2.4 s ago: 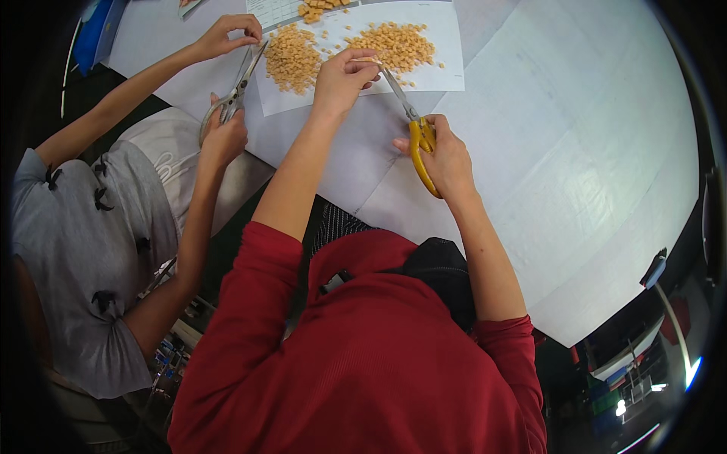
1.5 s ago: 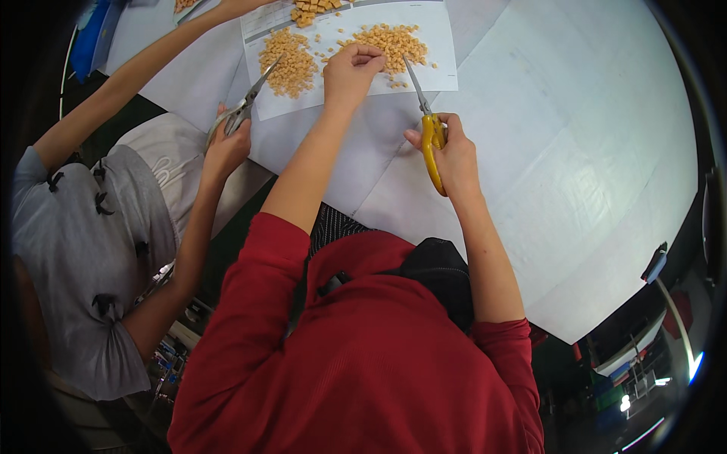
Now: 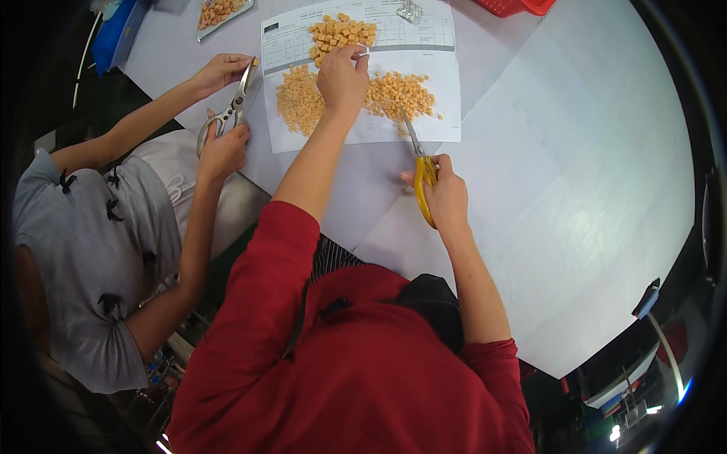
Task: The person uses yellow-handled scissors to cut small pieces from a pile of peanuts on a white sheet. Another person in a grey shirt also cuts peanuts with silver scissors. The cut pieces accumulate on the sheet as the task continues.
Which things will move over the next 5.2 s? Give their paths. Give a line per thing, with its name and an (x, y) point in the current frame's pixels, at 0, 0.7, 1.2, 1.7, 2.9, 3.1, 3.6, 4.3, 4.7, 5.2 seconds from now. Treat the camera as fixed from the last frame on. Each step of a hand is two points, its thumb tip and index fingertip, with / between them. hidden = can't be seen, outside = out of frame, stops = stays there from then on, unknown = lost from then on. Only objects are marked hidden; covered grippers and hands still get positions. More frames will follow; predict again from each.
yellow-handled scissors: (421, 162) (425, 165) (412, 171) (410, 173) (407, 176) (407, 172) (411, 169) (425, 159) (423, 164) (414, 166)
small orange peanut piece: hidden (368, 48) (378, 109) (381, 116) (382, 121) (383, 119) (381, 110) hidden hidden hidden
left hand: (364, 58)/(360, 53) (372, 54)/(364, 47) (369, 113)/(367, 99) (373, 117)/(369, 108) (378, 124)/(377, 120) (381, 124)/(378, 120) (375, 117)/(375, 106) (382, 117)/(380, 114) (387, 115)/(382, 111) (376, 105)/(379, 105)
right hand: (403, 174)/(434, 166) (404, 178)/(435, 166) (389, 190)/(424, 167) (388, 190)/(422, 175) (387, 191)/(420, 179) (386, 188)/(419, 179) (390, 185)/(422, 170) (406, 171)/(438, 164) (401, 176)/(433, 168) (392, 181)/(427, 165)

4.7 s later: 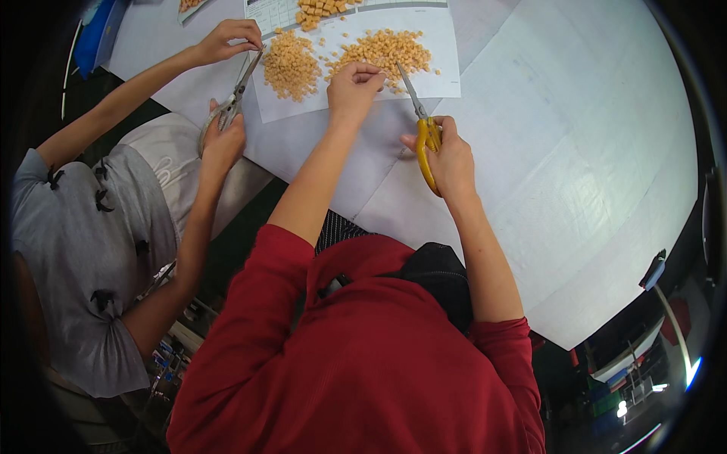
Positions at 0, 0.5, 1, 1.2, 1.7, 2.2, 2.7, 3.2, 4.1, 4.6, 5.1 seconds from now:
yellow-handled scissors: (424, 124) (414, 125) (414, 124) (422, 122) (428, 127) (418, 130) (419, 121) (426, 124) (407, 137) stops
left hand: (382, 76)/(377, 72) (370, 65)/(373, 65) (374, 67)/(379, 68) (377, 72)/(377, 71) (384, 79)/(381, 78) (377, 74)/(374, 66) (364, 49)/(359, 43) outside (358, 75)/(362, 73) (361, 83)/(363, 74) (369, 84)/(369, 79)
right hand: (401, 137)/(434, 128) (392, 142)/(428, 124) (393, 141)/(427, 126) (406, 139)/(434, 125) (405, 141)/(439, 129) (395, 148)/(429, 130) (398, 137)/(432, 126) (407, 139)/(440, 125) (383, 159)/(421, 134) (379, 160)/(416, 138) (383, 154)/(418, 140)

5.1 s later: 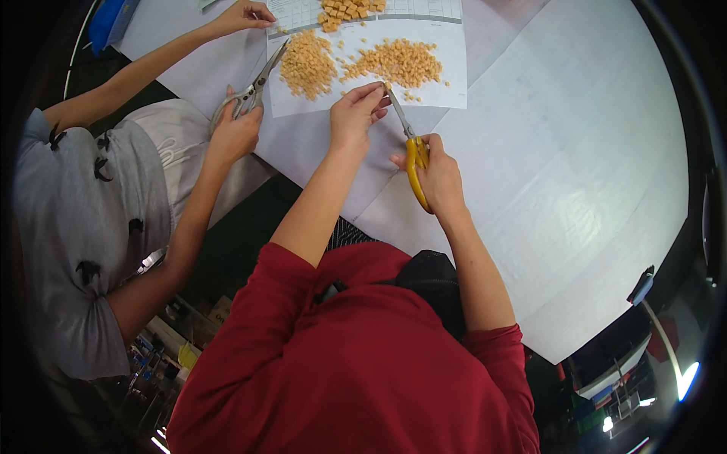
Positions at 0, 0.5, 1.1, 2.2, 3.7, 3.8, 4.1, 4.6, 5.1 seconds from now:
yellow-handled scissors: (412, 142) (412, 142) (412, 142) (414, 139) (431, 143) (431, 143) (431, 137) (422, 136) (420, 138)
left hand: (380, 89)/(381, 85) (384, 91)/(382, 90) (378, 88)/(380, 84) (382, 84)/(382, 72) (390, 81)/(389, 76) (394, 80)/(391, 76) (393, 83)/(392, 78) (392, 74)/(388, 70) (389, 76)/(391, 72)
right hand: (390, 156)/(422, 146) (393, 156)/(424, 149) (389, 156)/(423, 145) (392, 152)/(423, 144) (410, 154)/(439, 150) (411, 154)/(440, 150) (410, 148)/(439, 144) (401, 149)/(432, 139) (397, 154)/(430, 141)

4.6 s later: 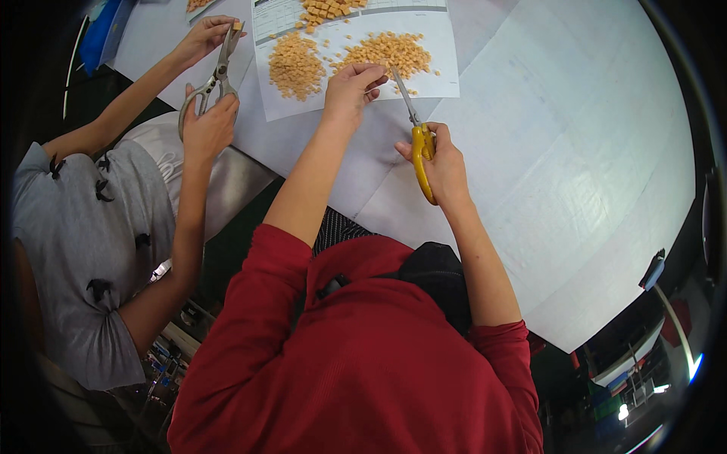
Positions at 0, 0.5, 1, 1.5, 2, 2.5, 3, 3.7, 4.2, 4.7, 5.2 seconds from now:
yellow-handled scissors: (417, 129) (414, 132) (414, 133) (413, 134) (413, 134) (416, 131) (445, 124) (415, 131) (414, 130) (421, 117) (426, 115)
left hand: (381, 68)/(377, 64) (377, 71)/(380, 67) (378, 74)/(380, 69) (383, 79)/(380, 75) (376, 78)/(376, 70) (380, 76)/(380, 66) (377, 85)/(376, 80) (376, 70)/(377, 67) (376, 73)/(375, 63) (356, 25)/(351, 19) (367, 11)/(361, 8)
right hand: (395, 145)/(427, 132) (392, 149)/(426, 134) (391, 150)/(424, 134) (390, 148)/(423, 138) (391, 149)/(423, 135) (395, 147)/(426, 135) (419, 132)/(451, 131) (394, 148)/(428, 132) (392, 146)/(426, 133) (400, 131)/(432, 123) (405, 131)/(436, 120)

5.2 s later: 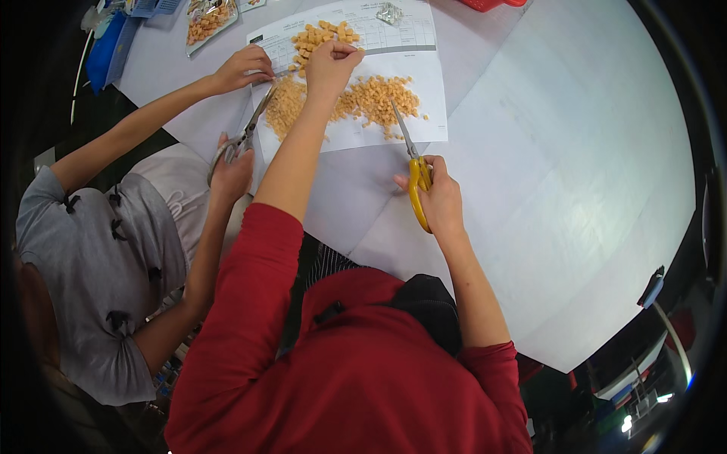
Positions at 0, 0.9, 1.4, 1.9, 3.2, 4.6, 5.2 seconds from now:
yellow-handled scissors: (416, 161) (395, 183) (397, 179) (398, 176) (398, 174) (418, 174) (416, 172)
small orange peanut piece: (360, 51) (362, 123) (370, 127) (368, 125) (369, 118) hidden hidden
left hand: (360, 55)/(355, 51) (353, 130)/(356, 121) (365, 131)/(367, 126) (361, 128)/(362, 124) (363, 123)/(363, 117) (378, 125)/(371, 118) (377, 121)/(370, 114)
right hand: (395, 178)/(426, 164) (372, 203)/(408, 179) (378, 195)/(410, 180) (378, 192)/(410, 180) (377, 190)/(409, 179) (394, 188)/(426, 176) (392, 186)/(424, 172)

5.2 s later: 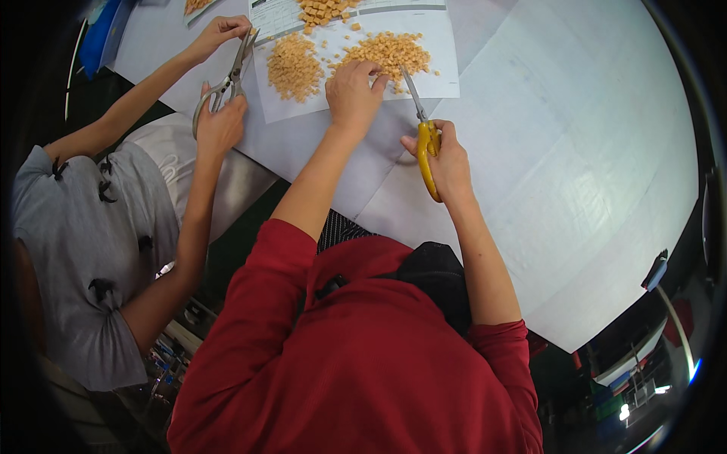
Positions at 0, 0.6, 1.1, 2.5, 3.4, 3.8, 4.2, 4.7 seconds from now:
yellow-handled scissors: (425, 126) (415, 130) (421, 128) (409, 135) (410, 136) (416, 129) (422, 132) (414, 135)
left hand: (383, 76)/(375, 69) (373, 63)/(379, 66) (376, 71)/(380, 73) (374, 78)/(373, 73) (375, 78)/(373, 68) (375, 84)/(371, 75) (384, 91)/(383, 85) (379, 80)/(378, 75)
right hand: (400, 139)/(433, 128) (393, 146)/(426, 130) (399, 145)/(434, 131) (387, 153)/(421, 137) (389, 151)/(423, 137) (395, 146)/(428, 135) (401, 146)/(434, 136) (391, 151)/(427, 135)

